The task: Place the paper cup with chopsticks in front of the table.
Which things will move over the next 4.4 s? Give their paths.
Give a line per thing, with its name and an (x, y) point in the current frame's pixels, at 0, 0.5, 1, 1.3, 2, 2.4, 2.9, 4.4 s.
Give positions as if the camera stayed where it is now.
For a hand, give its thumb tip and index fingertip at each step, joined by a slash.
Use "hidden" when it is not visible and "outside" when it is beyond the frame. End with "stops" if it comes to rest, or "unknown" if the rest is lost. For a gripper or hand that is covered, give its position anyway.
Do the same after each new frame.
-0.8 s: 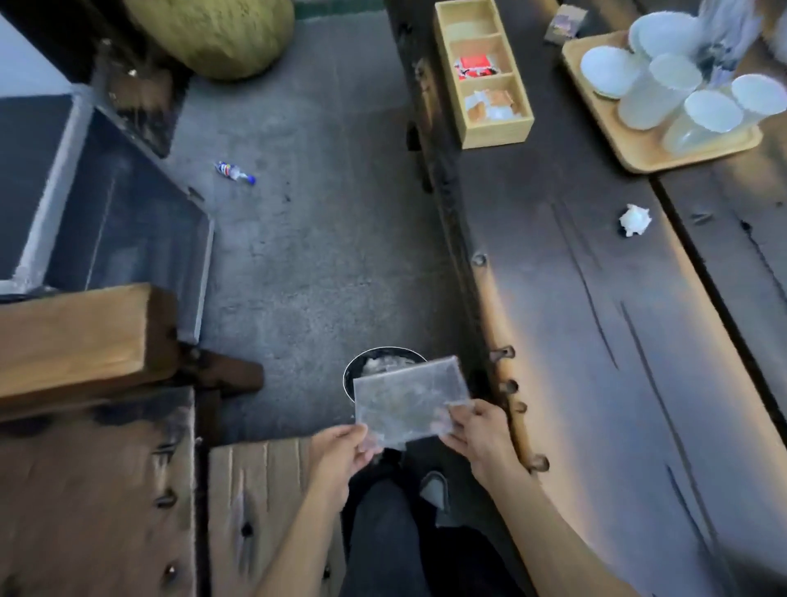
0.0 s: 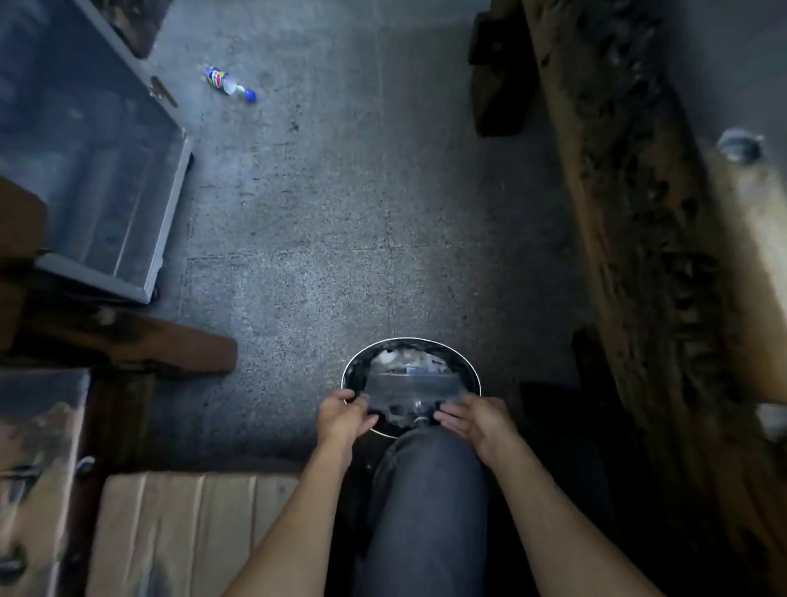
clear plastic packaging bag: (413, 396) (470, 422) hidden hidden hidden hidden hidden hidden
left hand: (364, 402)/(357, 395) (433, 296)/(394, 208) unknown
right hand: (458, 398)/(449, 402) (701, 342)/(682, 287) unknown

